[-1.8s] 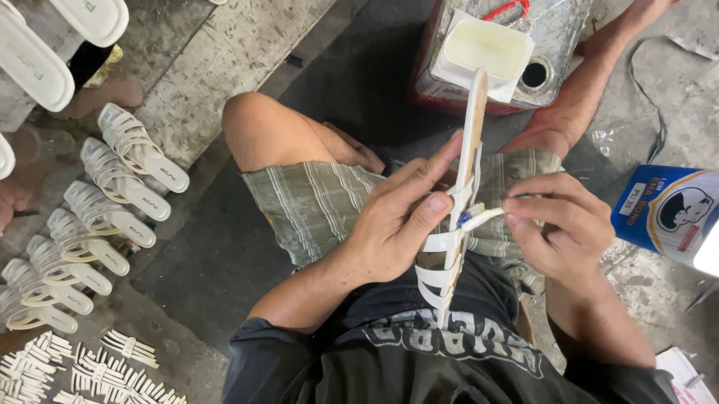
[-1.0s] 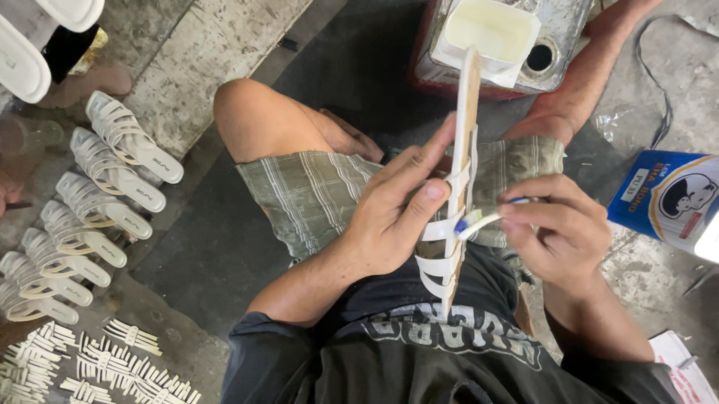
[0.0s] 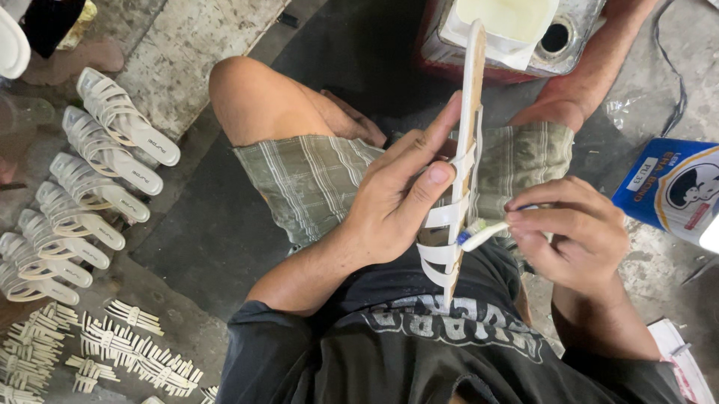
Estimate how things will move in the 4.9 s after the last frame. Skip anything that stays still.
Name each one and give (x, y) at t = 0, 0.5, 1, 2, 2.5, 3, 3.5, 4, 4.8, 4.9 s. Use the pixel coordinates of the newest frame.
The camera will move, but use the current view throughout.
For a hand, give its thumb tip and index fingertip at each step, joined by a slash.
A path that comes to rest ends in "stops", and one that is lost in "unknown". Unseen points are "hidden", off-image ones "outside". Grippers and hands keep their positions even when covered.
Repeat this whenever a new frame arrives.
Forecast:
white strappy sandal: (463, 168) (479, 173) (461, 198) (449, 148) (447, 144) (445, 146) (436, 134) (487, 200) outside outside
blue and white toothbrush: (509, 223) (513, 199) (579, 47) (505, 204) (506, 202) (508, 211) (577, 137) (553, 74) (572, 118) (555, 143)
left hand: (447, 169)/(447, 106) (448, 168)/(459, 109) (413, 171)/(453, 152) (442, 201)/(426, 95) (440, 199)/(421, 93) (437, 193)/(418, 92) (435, 206)/(412, 102) (433, 160)/(457, 98) outside outside
right hand: (515, 217)/(521, 212) (518, 196)/(522, 189) (562, 40)/(559, 38) (511, 199)/(514, 194) (516, 199)/(519, 193) (514, 209)/(517, 205) (564, 150)/(545, 149) (518, 117)/(504, 99) (534, 121)/(546, 134) (517, 147)/(531, 153)

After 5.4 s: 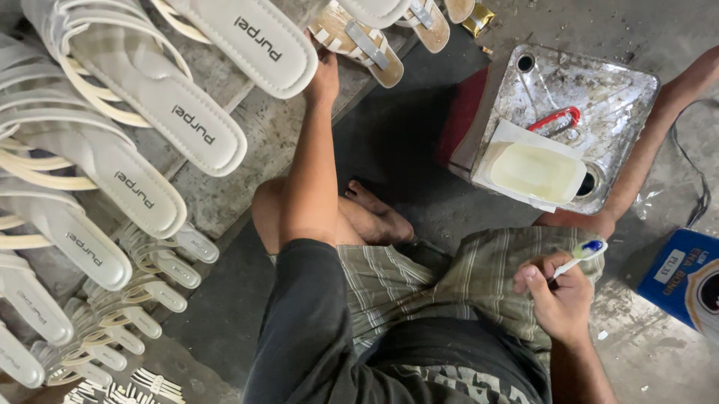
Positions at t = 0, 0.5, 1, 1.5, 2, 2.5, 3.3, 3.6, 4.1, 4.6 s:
white strappy sandal: (359, 43) (382, 65) (382, 65) (382, 65) (382, 65) (382, 65) (382, 65) (382, 65) (382, 65) hidden
white strappy sandal: (187, 238) (187, 238) (172, 251) (250, 297) outside (515, 401) outside outside outside outside
blue and white toothbrush: (565, 267) (567, 275) (562, 293) (528, 317) (556, 346) (623, 219) (542, 344) (559, 347) (552, 371) (560, 380)
left hand: (331, 49)/(308, 27) (337, 78)/(303, 47) (216, 238)/(197, 230) (271, 290)/(247, 258) (399, 320)/(463, 256) (451, 310)/(441, 262) (506, 371)/(506, 362) (508, 378)/(512, 372) (510, 388)/(511, 379) outside/(516, 389)
right hand: (530, 268)/(544, 275) (535, 273)/(546, 278) (540, 299)/(539, 294) (498, 329)/(507, 327) (517, 361)/(542, 354) (615, 224)/(618, 208) (545, 350)/(545, 337) (560, 348)/(568, 349) (548, 370)/(556, 368) (556, 377)/(563, 377)

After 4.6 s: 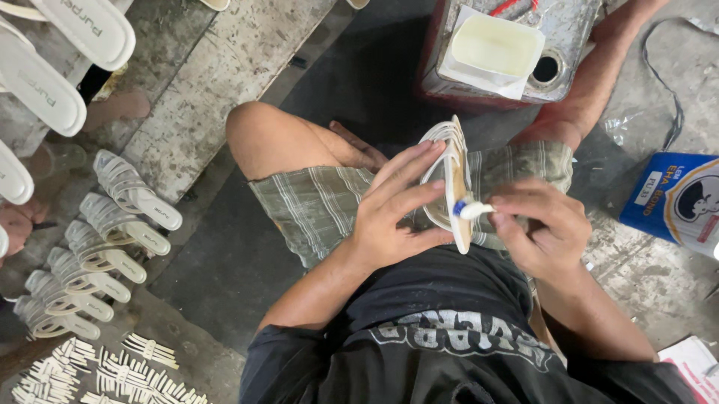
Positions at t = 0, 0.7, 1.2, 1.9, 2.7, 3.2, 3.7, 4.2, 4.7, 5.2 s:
white strappy sandal: (455, 183) (459, 196) (476, 233) (435, 221) (450, 224) (454, 230) (455, 230) (451, 231) (461, 238) (436, 228)
blue and white toothbrush: (500, 209) (502, 220) (517, 213) (563, 94) (519, 169) (507, 189) (506, 196) (503, 200) (507, 176) (497, 161)
left hand: (459, 238)/(442, 181) (464, 254)/(447, 171) (465, 269)/(464, 174) (392, 165)/(419, 140) (426, 172)/(440, 135) (441, 178)/(451, 132) (440, 183)/(452, 137) (439, 182)/(450, 134) (438, 193)/(460, 152) (394, 167)/(424, 142)
right hand: (497, 209)/(502, 202) (503, 219)/(512, 213) (516, 211)/(526, 203) (569, 101)/(565, 91) (518, 171)/(519, 162) (508, 186)/(516, 182) (511, 190)/(517, 187) (507, 200)/(512, 194) (507, 178)/(510, 175) (494, 169)/(495, 169)

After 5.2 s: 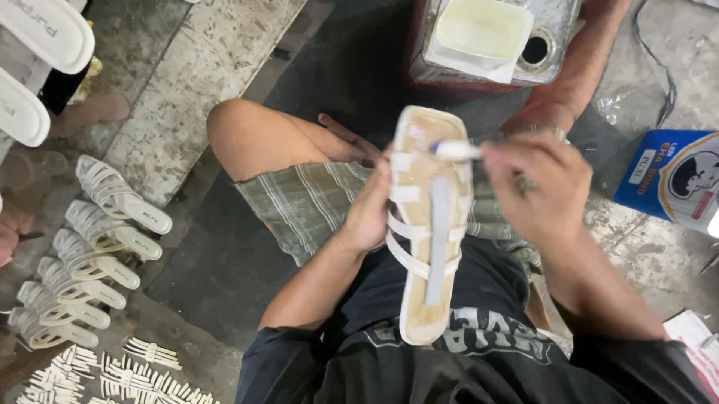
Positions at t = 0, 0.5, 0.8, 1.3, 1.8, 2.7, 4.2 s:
white strappy sandal: (429, 222) (419, 209) (411, 204) (445, 217) (444, 218) (417, 222) (434, 209)
blue and white toothbrush: (489, 151) (558, 53) (575, 67) (488, 170) (487, 184) (506, 175) (483, 192)
left hand: (382, 161)/(413, 133) (383, 155)/(413, 138) (375, 154)/(390, 125) (428, 184)/(424, 126) (423, 181)/(413, 123) (380, 187)/(395, 132) (431, 209)/(397, 127)
right hand: (486, 159)/(487, 159) (541, 51)/(533, 46) (557, 71)/(549, 61) (489, 173)/(491, 165) (491, 183)/(494, 176) (502, 180)/(505, 173) (484, 191)/(489, 184)

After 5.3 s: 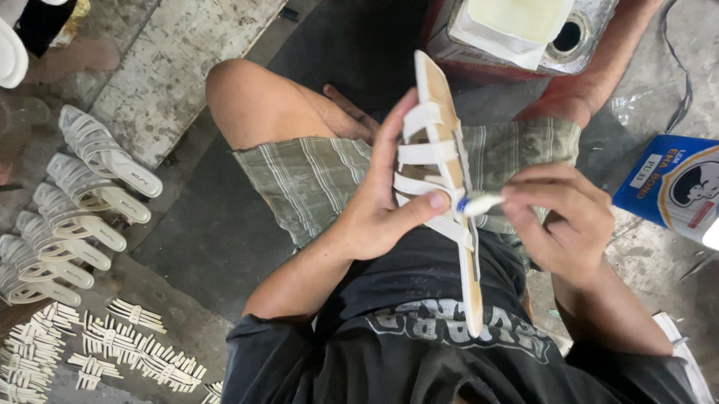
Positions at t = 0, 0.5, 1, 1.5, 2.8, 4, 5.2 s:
white strappy sandal: (446, 191) (450, 103) (460, 111) (471, 131) (444, 119) (399, 112) (436, 114)
blue and white toothbrush: (506, 199) (546, 204) (540, 184) (518, 201) (520, 204) (606, 64) (508, 180)
left hand: (442, 197)/(406, 103) (400, 170)/(397, 139) (446, 195)/(466, 170) (457, 219)/(468, 198) (445, 196)/(462, 183) (385, 130)/(415, 119) (432, 151)/(456, 139)
right hand: (507, 201)/(515, 193) (492, 221)/(485, 191) (522, 192)/(541, 172) (515, 193)/(527, 185) (523, 197)/(531, 195) (574, 57)/(576, 50) (506, 183)/(511, 174)

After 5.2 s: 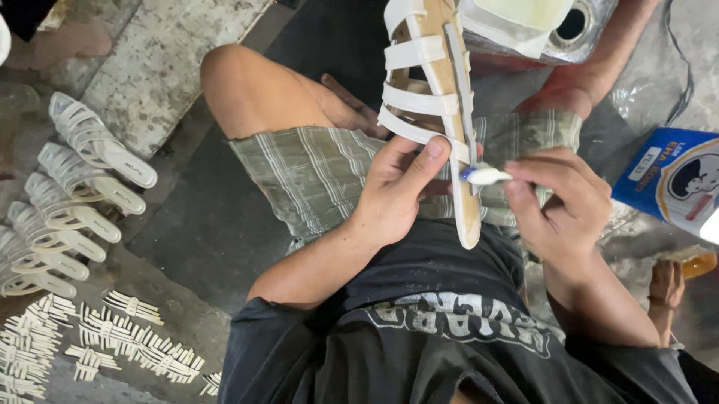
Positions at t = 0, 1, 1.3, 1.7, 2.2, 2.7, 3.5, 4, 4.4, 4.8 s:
white strappy sandal: (440, 107) (499, 131) (469, 117) (424, 114) (431, 115) (437, 113) (478, 154) (485, 179) (474, 180) (467, 184)
blue and white toothbrush: (512, 175) (590, 211) (599, 111) (594, 38) (527, 169) (491, 194) (541, 145) (542, 133) (525, 150) (518, 166)
left hand: (436, 144)/(460, 133) (492, 161)/(473, 125) (481, 162)/(444, 115) (439, 155)/(407, 109) (439, 158)/(421, 160) (436, 159)/(441, 156) (466, 202)/(467, 128) (465, 216)/(480, 147) (457, 206)/(464, 124) (446, 196)/(463, 113)
right hand: (509, 178)/(515, 169) (549, 174)/(568, 178) (597, 118)/(611, 101) (577, 33)/(567, 22) (526, 176)/(523, 159) (490, 198)/(492, 188) (542, 149)/(547, 138) (537, 135)/(553, 124) (525, 149)/(536, 144) (515, 163)/(530, 159)

